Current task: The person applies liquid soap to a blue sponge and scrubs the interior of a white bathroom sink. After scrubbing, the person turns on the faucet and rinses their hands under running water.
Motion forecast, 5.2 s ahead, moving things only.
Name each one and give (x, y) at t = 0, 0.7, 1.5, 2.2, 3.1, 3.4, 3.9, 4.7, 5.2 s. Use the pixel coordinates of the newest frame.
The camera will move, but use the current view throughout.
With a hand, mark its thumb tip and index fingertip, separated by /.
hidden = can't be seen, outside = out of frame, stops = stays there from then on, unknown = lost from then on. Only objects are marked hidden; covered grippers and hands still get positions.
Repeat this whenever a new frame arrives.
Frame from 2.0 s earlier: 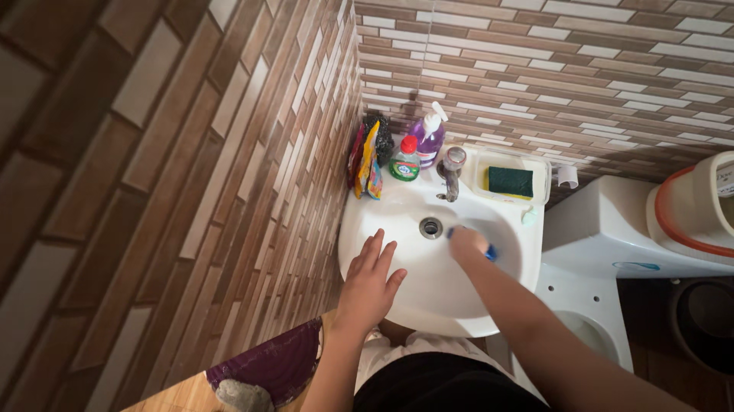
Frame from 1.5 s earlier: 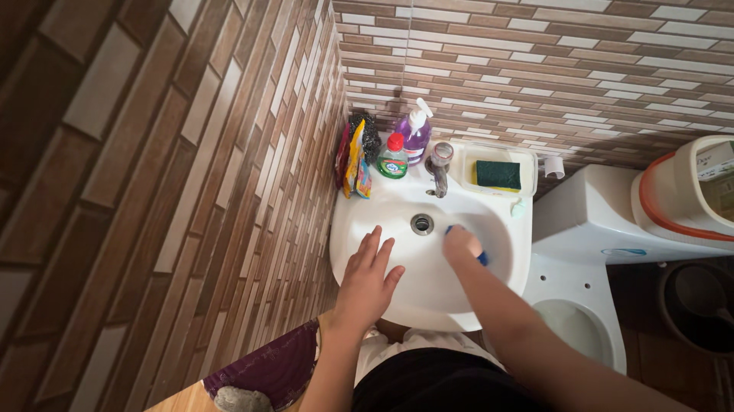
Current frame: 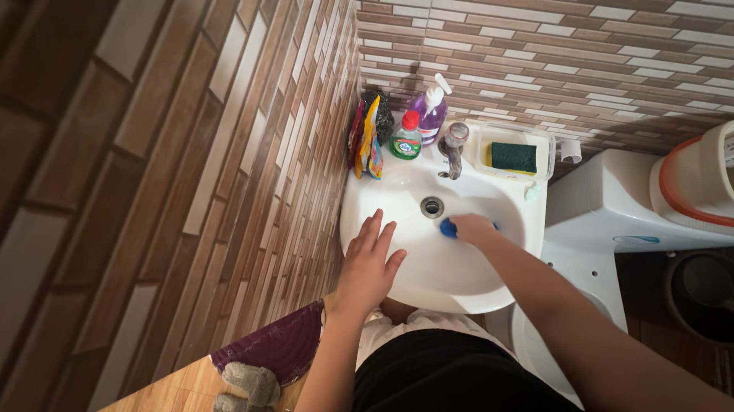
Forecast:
blue scrub brush: (468, 229) (455, 250) (442, 246) (424, 240) (407, 249) (409, 234) (406, 238) stops
left hand: (403, 252)/(392, 223) (408, 252)/(396, 223) (405, 253)/(392, 225) (397, 257)/(382, 229) (389, 254)/(375, 227) stops
right hand: (459, 235)/(450, 222) (451, 254)/(441, 238) (437, 250)/(431, 235) (421, 241)/(420, 233) (402, 250)/(399, 239) (408, 235)/(407, 223) (402, 237)/(401, 224) (395, 236)/(397, 228) (399, 232)/(401, 225)

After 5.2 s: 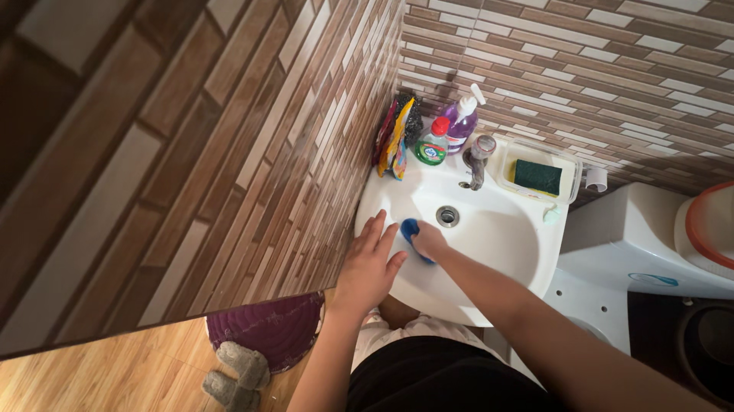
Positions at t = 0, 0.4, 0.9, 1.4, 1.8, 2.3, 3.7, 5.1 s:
blue scrub brush: (417, 241) (414, 236) (400, 238) (400, 232) (397, 225) (398, 220) (403, 196) (427, 192)
right hand: (414, 236)/(416, 230) (412, 231)/(415, 224) (396, 228)/(402, 221) (394, 225)/(399, 221) (394, 214)/(394, 216) (399, 211)/(400, 212) (411, 190)/(412, 193) (434, 187)/(433, 183)

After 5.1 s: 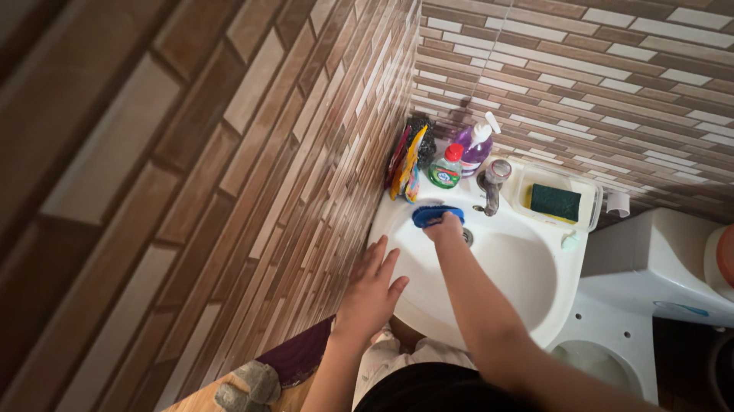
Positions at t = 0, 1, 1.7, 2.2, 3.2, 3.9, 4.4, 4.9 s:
blue scrub brush: (438, 215) (432, 243) (424, 267) (443, 273) (420, 271) (441, 268) (450, 272) (467, 268)
left hand: (405, 279)/(396, 251) (406, 282)/(395, 253) (421, 277)/(413, 246) (426, 276)/(417, 246) (432, 278)/(426, 249) (434, 277)/(427, 248) (461, 278)/(457, 249) (492, 275)/(488, 246)
right hand: (445, 210)/(444, 206) (432, 231)/(439, 229) (420, 262)/(424, 254) (440, 269)/(440, 260) (411, 264)/(414, 259) (436, 269)/(438, 259) (440, 277)/(446, 264) (457, 276)/(460, 248)

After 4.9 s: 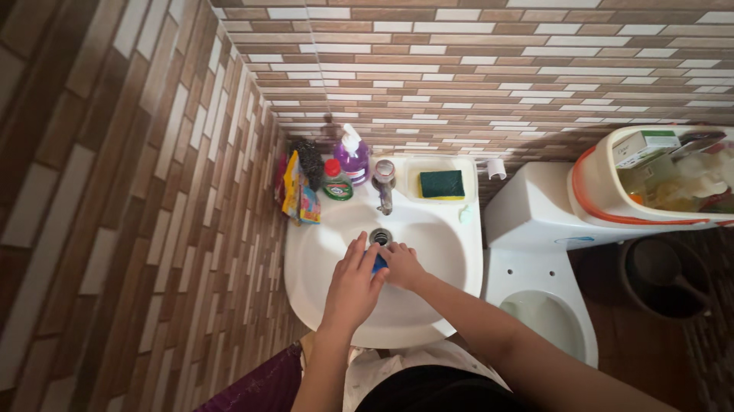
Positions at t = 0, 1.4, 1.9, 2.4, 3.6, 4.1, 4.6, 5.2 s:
left hand: (385, 271)/(374, 245) (387, 236)/(379, 221) (389, 228)/(382, 213) (368, 217)/(375, 216) (377, 177)/(379, 172) (399, 205)/(385, 182) (395, 209)/(381, 183) (388, 204)/(381, 181)
right hand: (382, 275)/(376, 248) (377, 178)/(386, 165) (382, 174)/(387, 164) (388, 219)/(380, 217) (379, 170)/(373, 158) (387, 185)/(373, 158) stops

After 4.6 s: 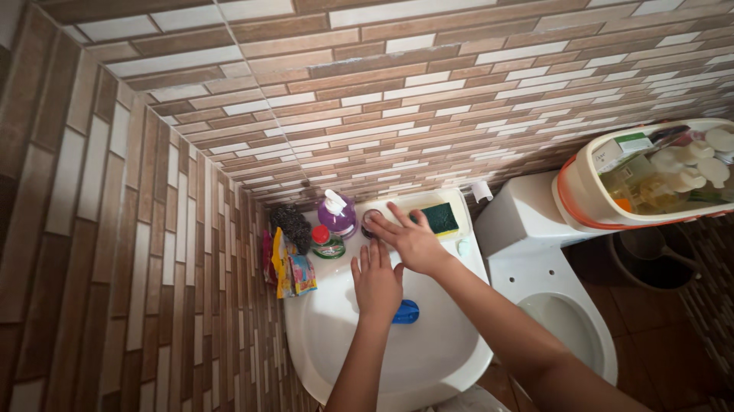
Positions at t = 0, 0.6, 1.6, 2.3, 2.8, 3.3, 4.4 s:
left hand: (400, 267)/(380, 242) (393, 263)/(380, 239) (372, 273)/(382, 271) (368, 277)/(377, 269) (307, 220)/(324, 211) (323, 231)/(326, 226) (362, 277)/(376, 273)
right hand: (389, 244)/(368, 222) (386, 245)/(366, 218) (397, 269)/(387, 267) (396, 268)/(385, 268) (342, 207)/(326, 201) (363, 226)/(355, 225) (397, 270)/(385, 272)

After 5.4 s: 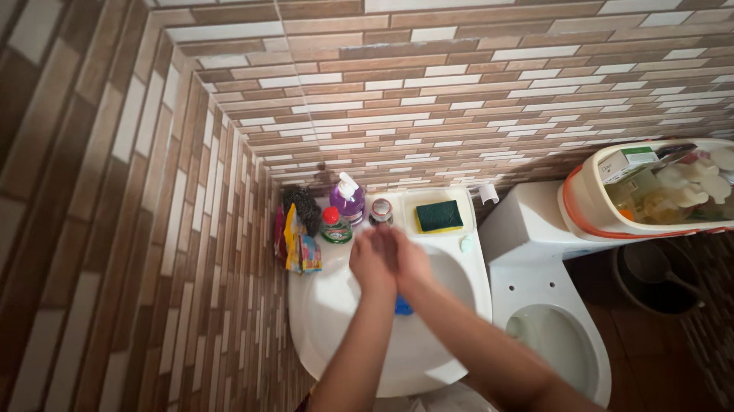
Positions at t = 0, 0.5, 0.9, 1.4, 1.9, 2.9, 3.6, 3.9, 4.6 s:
left hand: (360, 235)/(369, 230) (357, 185)/(366, 178) (366, 207)/(373, 198) (372, 272)/(382, 266) (369, 262)/(380, 257) (353, 269)/(361, 261) (285, 175)/(291, 164) (306, 210)/(312, 198) (366, 262)/(376, 257)
right hand: (396, 232)/(385, 229) (374, 162)/(368, 167) (393, 191)/(382, 191) (412, 266)/(397, 263) (405, 256)/(393, 255) (381, 261)/(371, 260) (275, 154)/(276, 168) (315, 184)/(306, 190) (389, 262)/(383, 256)

